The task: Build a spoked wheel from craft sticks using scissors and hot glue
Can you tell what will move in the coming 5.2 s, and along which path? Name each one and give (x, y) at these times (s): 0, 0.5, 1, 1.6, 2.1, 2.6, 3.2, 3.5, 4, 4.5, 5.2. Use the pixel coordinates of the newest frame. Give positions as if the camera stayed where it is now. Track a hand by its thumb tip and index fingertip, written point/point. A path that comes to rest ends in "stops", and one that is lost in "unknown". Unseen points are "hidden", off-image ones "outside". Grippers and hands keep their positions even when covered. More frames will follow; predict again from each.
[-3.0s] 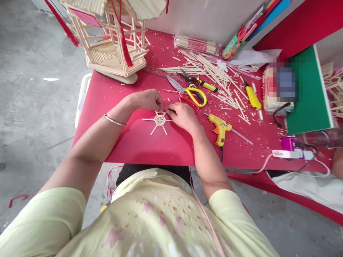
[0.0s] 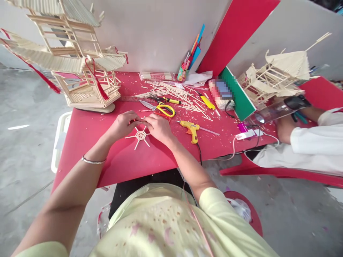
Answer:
scissors with red and yellow handles: (158, 109) (155, 109) (159, 117) (147, 121) (147, 122) (147, 122) (152, 115) (150, 126) (145, 130) (149, 131) (150, 133)
short wooden stick: (140, 121) (136, 121) (137, 128) (139, 129) (140, 130) (140, 130) (136, 123) (132, 114) (133, 118) (136, 119) (138, 120)
left hand: (142, 121)/(142, 122) (136, 124)/(135, 124) (135, 128)/(137, 129) (135, 130)/(137, 131) (134, 131)/(137, 131) (135, 131)/(137, 132) (133, 124)/(133, 125) (132, 117)/(129, 119) (134, 120)/(132, 122) (139, 124)/(136, 124) (138, 125)/(137, 128)
right hand: (146, 122)/(143, 121) (164, 115)/(158, 107) (154, 120)/(159, 111) (147, 126)/(148, 117) (147, 126)/(148, 118) (147, 127)/(147, 118) (148, 122)/(152, 111) (145, 137)/(150, 121) (140, 137)/(145, 125) (147, 138)/(147, 127) (151, 137)/(147, 128)

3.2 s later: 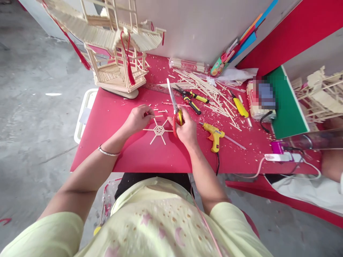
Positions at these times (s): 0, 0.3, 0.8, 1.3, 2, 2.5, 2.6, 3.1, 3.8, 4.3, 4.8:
scissors with red and yellow handles: (176, 111) (172, 124) (166, 128) (169, 129) (170, 130) (172, 133) (172, 133) (175, 133) (179, 141) (177, 142) (185, 140)
short wooden stick: (157, 116) (157, 106) (158, 113) (161, 114) (162, 115) (163, 119) (163, 119) (163, 115) (165, 117) (166, 118) (164, 114)
left hand: (154, 117)/(153, 118) (157, 111)/(152, 112) (159, 116)/(155, 115) (163, 121)/(159, 119) (162, 120)/(158, 123) (162, 124)/(158, 128) (163, 123)/(159, 127) (162, 119)/(160, 125) (164, 120)/(160, 127) (166, 119)/(161, 126) (165, 116)/(164, 120)
right hand: (171, 118)/(177, 107) (166, 135)/(174, 118) (160, 134)/(167, 122) (166, 136)/(168, 124) (170, 135)/(168, 125) (172, 136)/(170, 127) (173, 136)/(170, 127) (177, 140)/(174, 126) (174, 142)/(173, 137) (170, 145)/(169, 141) (175, 143)/(172, 140)

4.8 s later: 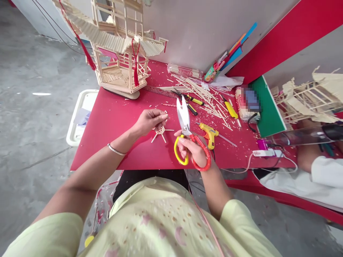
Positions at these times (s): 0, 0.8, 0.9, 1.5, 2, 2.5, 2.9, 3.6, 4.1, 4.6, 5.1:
scissors with red and yellow handles: (187, 135) (186, 137) (184, 135) (173, 126) (171, 127) (180, 120) (178, 123) (184, 115) (181, 115) (177, 116) (177, 123)
short wooden stick: (166, 114) (163, 108) (165, 110) (165, 115) (165, 117) (162, 108) (165, 111) (169, 119) (168, 122) (168, 121) (164, 111)
left hand: (168, 115)/(165, 119) (164, 111)/(162, 108) (165, 112)/(163, 110) (168, 116)/(166, 117) (167, 116)/(163, 116) (165, 111)/(161, 108) (164, 110)/(161, 108) (167, 120)/(165, 119) (166, 121)/(168, 122) (169, 127)/(167, 128) (164, 114)/(162, 114)
right hand: (178, 138)/(174, 136) (180, 144)/(172, 137) (178, 140)/(176, 129) (173, 133)/(174, 121) (172, 131)/(171, 122) (176, 123)/(177, 118) (174, 127)/(176, 121) (175, 116)/(177, 110) (171, 117)/(173, 110) (168, 121)/(169, 112) (169, 128)/(174, 122)

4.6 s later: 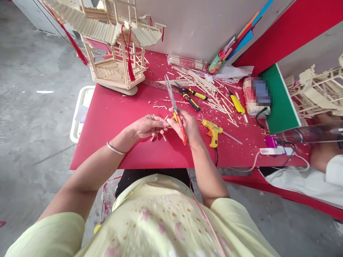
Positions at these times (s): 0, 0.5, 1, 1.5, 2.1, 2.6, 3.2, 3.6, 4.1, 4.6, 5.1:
scissors with red and yellow handles: (176, 114) (176, 121) (170, 125) (168, 124) (178, 120) (185, 122) stops
yellow hot glue gun: (213, 131) (213, 131) (213, 131) (213, 131) (213, 131) (213, 131) (214, 130) (213, 131) (209, 129) (184, 119) (185, 116)
short wooden stick: (167, 119) (162, 109) (161, 113) (160, 113) (158, 106) (159, 109) (163, 117) (163, 115) (164, 113) hidden hidden
left hand: (168, 126)/(167, 126) (162, 112)/(161, 111) (163, 112)/(161, 112) (164, 112)/(161, 113) (161, 108)/(158, 108) (160, 111)/(158, 111) (160, 118)/(162, 118) (160, 116)/(163, 116) (163, 113)/(163, 114) (156, 124)/(159, 125) (155, 121)/(156, 122)
right hand: (166, 120)/(168, 109) (168, 127)/(174, 120) (168, 131)/(172, 120) (167, 129)/(170, 121) (175, 122)/(177, 120) (188, 129)/(190, 120) (215, 142)/(219, 137) (214, 141)/(215, 140) (209, 136)/(209, 139) (178, 125)/(178, 123) (179, 123)/(180, 125)

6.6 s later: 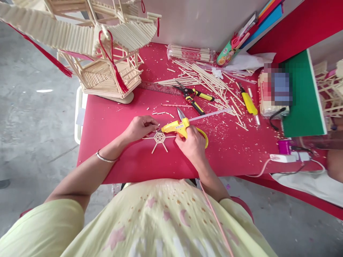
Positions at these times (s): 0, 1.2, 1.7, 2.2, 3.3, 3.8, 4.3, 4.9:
yellow hot glue gun: (180, 128) (179, 127) (179, 127) (190, 132) (201, 135) (202, 138) stops
right hand: (179, 135)/(183, 132) (180, 135)/(183, 131) (179, 135)/(183, 131) (179, 141)/(191, 137) (205, 139)/(206, 141) (159, 151)/(154, 142) (163, 148)/(155, 142) (163, 148)/(155, 141)

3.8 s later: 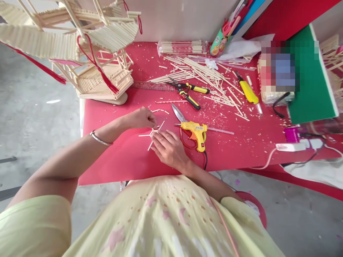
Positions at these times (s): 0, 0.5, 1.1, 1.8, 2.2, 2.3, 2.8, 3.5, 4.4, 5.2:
scissors with red and yellow handles: (184, 123) (184, 123) (184, 123) (184, 123) (184, 123) (184, 123) (184, 123) (186, 123) (175, 134) (176, 131)
yellow hot glue gun: (196, 132) (196, 132) (196, 132) (196, 132) (196, 132) (196, 132) (214, 128) (232, 135) stops
short wooden stick: (156, 127) (155, 128) (155, 127) (155, 128) (157, 123) (158, 120) (171, 127) (160, 128) (164, 128) (169, 128)
left hand: (156, 127)/(155, 128) (155, 128)/(154, 129) (154, 127)/(154, 130) (152, 128)/(153, 130) (155, 123)/(155, 125) (157, 122)/(156, 122) (172, 131)/(171, 126) (162, 131)/(163, 129) (167, 129)/(166, 124) (172, 128)/(172, 126)
right hand: (154, 148)/(148, 139) (159, 145)/(150, 140) (159, 145)/(151, 138) (159, 145)/(152, 138) (164, 145)/(157, 135) (176, 141)/(175, 128) (217, 136)/(224, 124) (192, 139)/(194, 120) (170, 147)/(174, 129) (175, 144)/(177, 129)

